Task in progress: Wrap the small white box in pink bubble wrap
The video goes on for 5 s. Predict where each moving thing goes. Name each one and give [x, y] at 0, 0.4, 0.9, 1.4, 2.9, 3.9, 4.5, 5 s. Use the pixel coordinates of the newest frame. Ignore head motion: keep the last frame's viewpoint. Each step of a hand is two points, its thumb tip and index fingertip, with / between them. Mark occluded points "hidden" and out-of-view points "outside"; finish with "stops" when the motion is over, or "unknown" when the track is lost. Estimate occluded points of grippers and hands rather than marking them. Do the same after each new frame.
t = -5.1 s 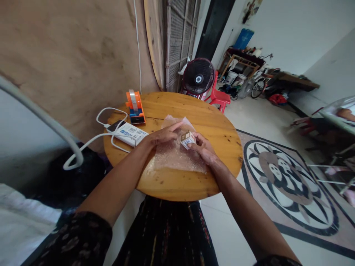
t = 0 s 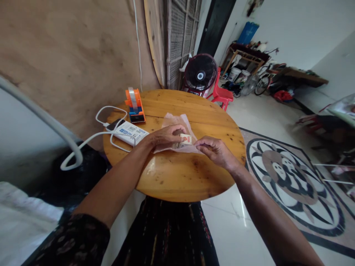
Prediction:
pink bubble wrap sheet: [179, 137] [179, 138] [178, 136] [182, 134] [184, 135] [184, 139] [189, 138] [190, 137]
left hand: [184, 140]/[186, 136] [183, 140]/[185, 136] [183, 134]/[185, 136] [182, 137]/[180, 137] [181, 133]/[185, 135] [189, 143]/[189, 144] stops
right hand: [198, 147]/[194, 147] [194, 136]/[193, 138] [193, 138]/[194, 141] [193, 138]/[194, 140] [192, 139]/[193, 141] [190, 133]/[183, 134] [214, 126]/[203, 124] [200, 127]/[199, 121]

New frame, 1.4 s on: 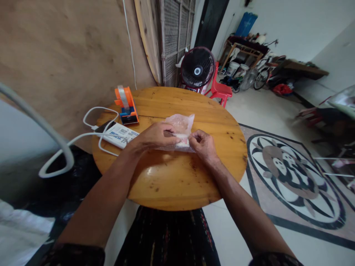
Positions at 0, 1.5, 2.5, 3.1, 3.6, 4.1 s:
pink bubble wrap sheet: [177, 135] [180, 136] [180, 141] [186, 139] stops
left hand: [178, 140]/[176, 138] [177, 135]/[181, 136] [185, 145]/[186, 146] stops
right hand: [190, 139]/[191, 141] [190, 140]/[190, 142] [187, 135]/[179, 135] [213, 126]/[201, 123] [198, 126]/[196, 121] [208, 122]/[208, 120]

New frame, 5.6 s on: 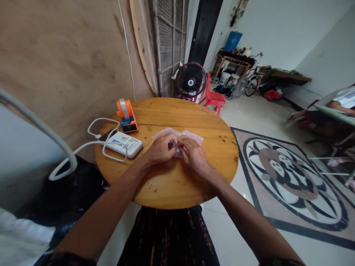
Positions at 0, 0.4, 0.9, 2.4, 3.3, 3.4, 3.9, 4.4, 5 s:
pink bubble wrap sheet: [178, 142] [175, 144] [171, 140] [172, 142] [173, 140] [173, 140] [173, 137] [176, 136] [178, 138]
left hand: [174, 148]/[176, 146] [165, 157]/[167, 155] [163, 147]/[155, 143] [165, 144]/[163, 144] [167, 144]/[167, 145] [167, 143]/[167, 145] [171, 141]/[171, 144] [177, 145]/[178, 148] [176, 152]/[181, 153]
right hand: [182, 148]/[177, 147] [181, 147]/[176, 149] [180, 146]/[177, 148] [178, 148]/[180, 146] [177, 148]/[176, 147] [177, 148]/[175, 146] [177, 147]/[176, 142] [180, 148]/[178, 143] [188, 149]/[178, 137]

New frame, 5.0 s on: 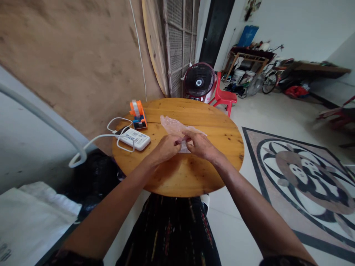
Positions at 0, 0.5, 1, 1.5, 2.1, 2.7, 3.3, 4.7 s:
right hand: [190, 144]/[181, 133] [200, 145]/[199, 139] [195, 144]/[198, 138] [194, 143]/[198, 147] [197, 144]/[199, 148] [196, 142]/[198, 147] [191, 138]/[192, 143] [187, 144]/[180, 144]

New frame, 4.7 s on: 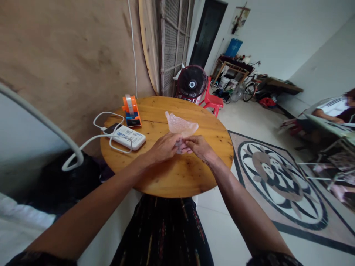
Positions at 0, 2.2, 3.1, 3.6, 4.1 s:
pink bubble wrap sheet: [181, 133] [182, 132] [185, 133] [188, 134] [189, 134]
right hand: [186, 145]/[180, 145] [220, 154]/[213, 147] [188, 121]/[186, 123] [188, 126]/[190, 125] [193, 121]/[188, 119]

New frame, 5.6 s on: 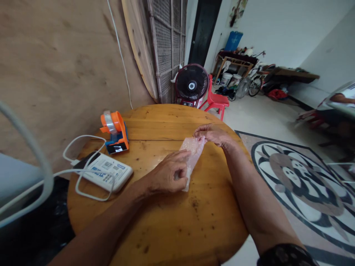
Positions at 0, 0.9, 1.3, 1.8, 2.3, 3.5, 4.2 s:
pink bubble wrap sheet: [191, 158] [189, 159] [189, 159] [188, 159] [189, 160] [182, 161] [181, 161]
left hand: [182, 179]/[181, 182] [182, 179]/[180, 180] [183, 179]/[180, 181] [183, 178]/[180, 179] [183, 179]/[181, 181] [186, 185]/[182, 181] [181, 178]/[180, 180]
right hand: [195, 136]/[196, 137] [204, 131]/[200, 126] [202, 146]/[194, 139] [192, 143]/[192, 143] [189, 144]/[191, 143] [178, 144]/[179, 139] [177, 143]/[178, 138]

